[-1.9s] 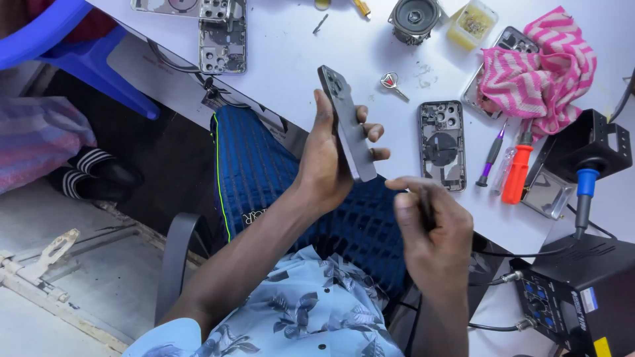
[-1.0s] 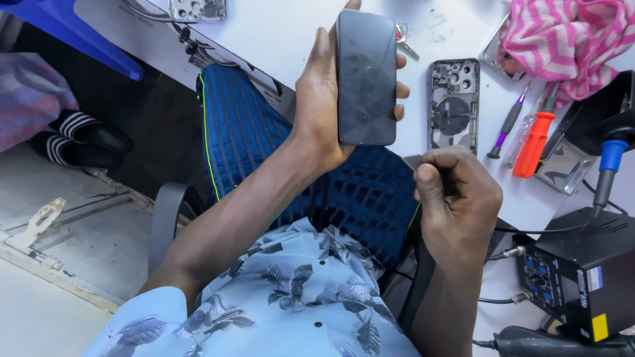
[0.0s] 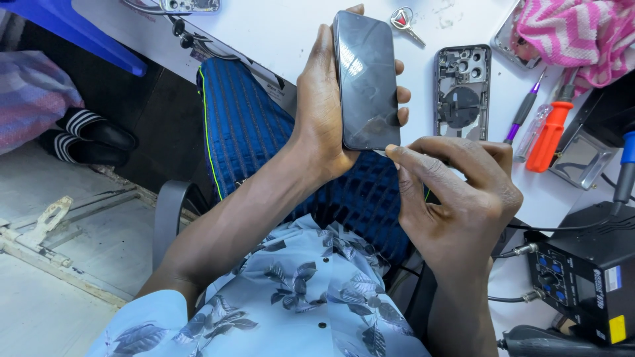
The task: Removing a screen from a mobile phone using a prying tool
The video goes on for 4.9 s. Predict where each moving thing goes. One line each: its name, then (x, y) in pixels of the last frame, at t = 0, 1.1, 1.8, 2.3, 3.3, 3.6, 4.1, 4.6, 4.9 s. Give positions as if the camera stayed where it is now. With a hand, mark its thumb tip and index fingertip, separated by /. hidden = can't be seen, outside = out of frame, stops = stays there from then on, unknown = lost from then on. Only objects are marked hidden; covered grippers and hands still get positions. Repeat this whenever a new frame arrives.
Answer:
black-screened smartphone: (367, 81) (378, 79) (381, 72) (382, 67) (380, 63) (380, 56) (376, 64) (382, 64) (371, 58)
flat metal prying blade: (391, 156) (454, 163) (461, 171) (464, 170) (464, 173) (458, 172) (456, 172) (456, 175) (525, 105)
left hand: (320, 31)/(366, 13) (359, 109)/(377, 55) (376, 124)/(372, 9) (382, 131)/(370, 1) (380, 137)/outside (375, 141)/outside (379, 137)/(369, 1) (378, 143)/(378, 3) (365, 142)/outside
right hand: (403, 146)/(389, 151) (436, 148)/(436, 141) (438, 153)/(436, 149) (438, 153)/(439, 149) (439, 152)/(434, 152) (429, 151)/(432, 153) (435, 148)/(430, 155) (427, 150)/(428, 161) (514, 97)/(530, 92)

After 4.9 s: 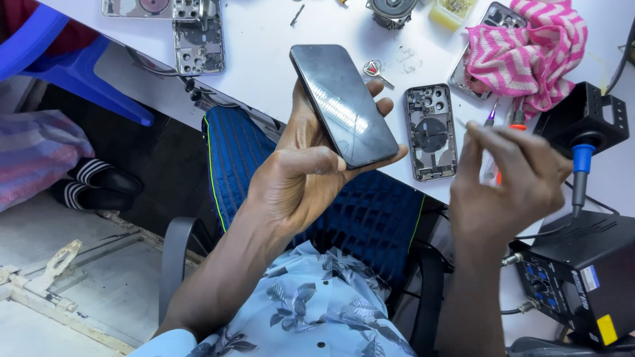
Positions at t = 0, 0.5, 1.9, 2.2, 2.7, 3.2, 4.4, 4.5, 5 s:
black-screened smartphone: (344, 105) (347, 105) (350, 106) (351, 108) (354, 112) (353, 112) (357, 109) (359, 109) (358, 104)
flat metal prying blade: (476, 132) (494, 125) stops
left hand: (344, 169)/(336, 58) (355, 173)/(330, 60) (364, 170)/(329, 67) (367, 165)/(330, 68) (366, 172)/(333, 72) (367, 174)/(332, 71) (351, 192)/(341, 56) (359, 186)/(341, 57) (360, 193)/(342, 54)
right hand: (468, 126)/(478, 122) (363, 172)/(364, 172) (371, 172)/(370, 180) (372, 173)/(372, 180) (372, 180)/(370, 186) (371, 183)/(372, 187) (367, 193)/(371, 189) (365, 199)/(369, 191) (372, 189)/(406, 148)

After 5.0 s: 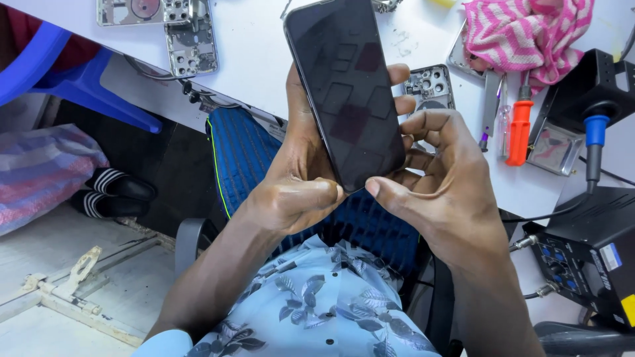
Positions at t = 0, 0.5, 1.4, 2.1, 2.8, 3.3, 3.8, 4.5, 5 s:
black-screened smartphone: (345, 91) (345, 97) (339, 95) (338, 91) (356, 113) (362, 124) (365, 129) (356, 88) (367, 83)
flat metal prying blade: (491, 102) (491, 102) (491, 102) (491, 102) (491, 102) (491, 102) (491, 102) (491, 102) (490, 89)
left hand: (349, 182)/(326, 42) (352, 184)/(319, 51) (356, 163)/(312, 56) (350, 165)/(309, 52) (336, 149)/(332, 62) (349, 161)/(334, 66) (358, 161)/(339, 71) (347, 116)/(332, 40) (348, 96)/(361, 44)
right hand: (368, 178)/(400, 133) (358, 184)/(389, 141) (357, 169)/(376, 127) (364, 168)/(376, 136) (400, 177)/(402, 170) (388, 189)/(391, 175) (385, 195)/(389, 180) (506, 106)/(504, 86) (487, 105)/(506, 92)

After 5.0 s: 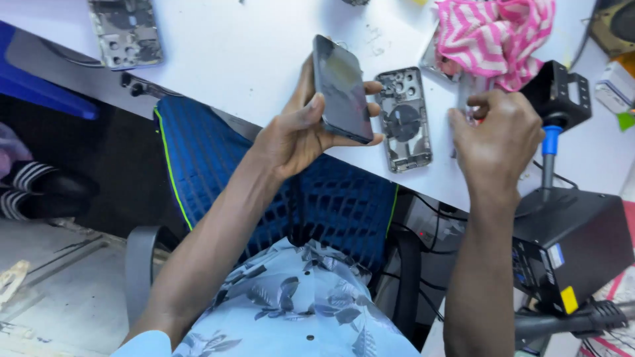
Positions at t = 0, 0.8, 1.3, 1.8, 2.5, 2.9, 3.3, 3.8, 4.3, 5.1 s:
black-screened smartphone: (342, 89) (339, 86) (341, 83) (340, 85) (340, 80) (342, 79) (344, 78) (346, 75) (345, 73) (341, 73)
flat metal prying blade: (463, 99) (423, 92) (379, 98) (377, 107) (370, 123) (371, 122) (379, 124) (385, 122) (383, 119) (379, 123)
left hand: (323, 107)/(334, 43) (313, 98)/(331, 46) (317, 101)/(329, 42) (318, 100)/(328, 43) (323, 100)/(327, 42) (325, 102)/(327, 42) (333, 100)/(329, 44) (338, 96)/(326, 39) (335, 98)/(326, 38) (337, 108)/(334, 42)
right hand: (456, 110)/(474, 98) (421, 140)/(438, 95) (389, 117)/(381, 108) (375, 127)/(371, 117) (360, 137)/(367, 135) (361, 137)/(365, 139) (364, 134)/(370, 139) (367, 129)/(371, 139) (369, 128)/(371, 136) (368, 132)/(369, 145)

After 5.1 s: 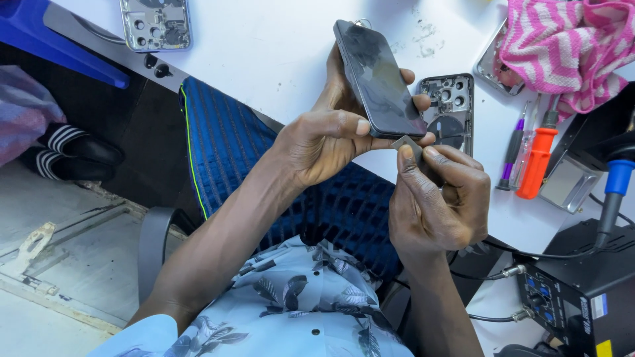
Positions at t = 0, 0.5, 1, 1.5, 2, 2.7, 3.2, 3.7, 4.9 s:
flat metal prying blade: (422, 161) (422, 165) (419, 155) (433, 151) (434, 152) (427, 165) (440, 153) (437, 153) (427, 163)
right hand: (402, 150)/(400, 167) (401, 151)/(402, 165) (407, 144)/(410, 154) (424, 140)/(426, 136) (425, 137)/(423, 131) (411, 149)/(410, 161) (424, 138)/(430, 139) (412, 146)/(423, 145) (413, 147)/(409, 161)

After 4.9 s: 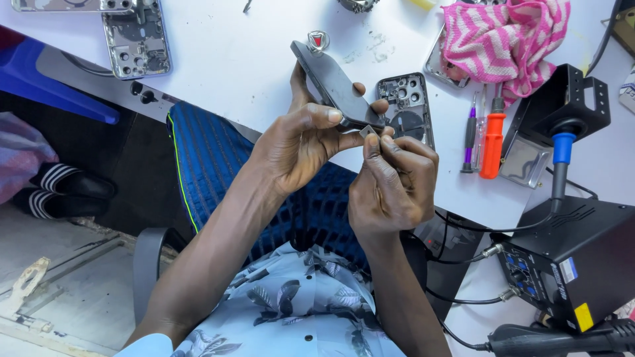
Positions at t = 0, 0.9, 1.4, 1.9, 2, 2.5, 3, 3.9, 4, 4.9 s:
black-screened smartphone: (337, 86) (342, 95) (344, 97) (339, 100) (338, 100) (319, 101) (317, 103) (330, 110) (330, 110) (323, 104)
flat metal prying blade: (382, 147) (463, 157) (453, 152) (435, 175) (433, 183) (496, 201) (451, 231) (404, 182) (404, 182) (384, 175)
left hand: (339, 116)/(324, 55) (331, 148)/(324, 46) (337, 147)/(327, 47) (341, 152)/(324, 54) (344, 153)/(319, 51) (308, 148)/(305, 48) (300, 157)/(303, 47) (314, 157)/(317, 55) (313, 158)/(314, 54) (324, 140)/(298, 61)
right hand: (370, 136)/(365, 146) (426, 166)/(450, 154) (399, 154)/(433, 147) (390, 173)/(403, 161) (384, 169)/(402, 167) (459, 209)/(476, 196) (476, 244)/(463, 200) (404, 177)/(411, 176) (404, 178)/(412, 177) (387, 181)/(387, 178)

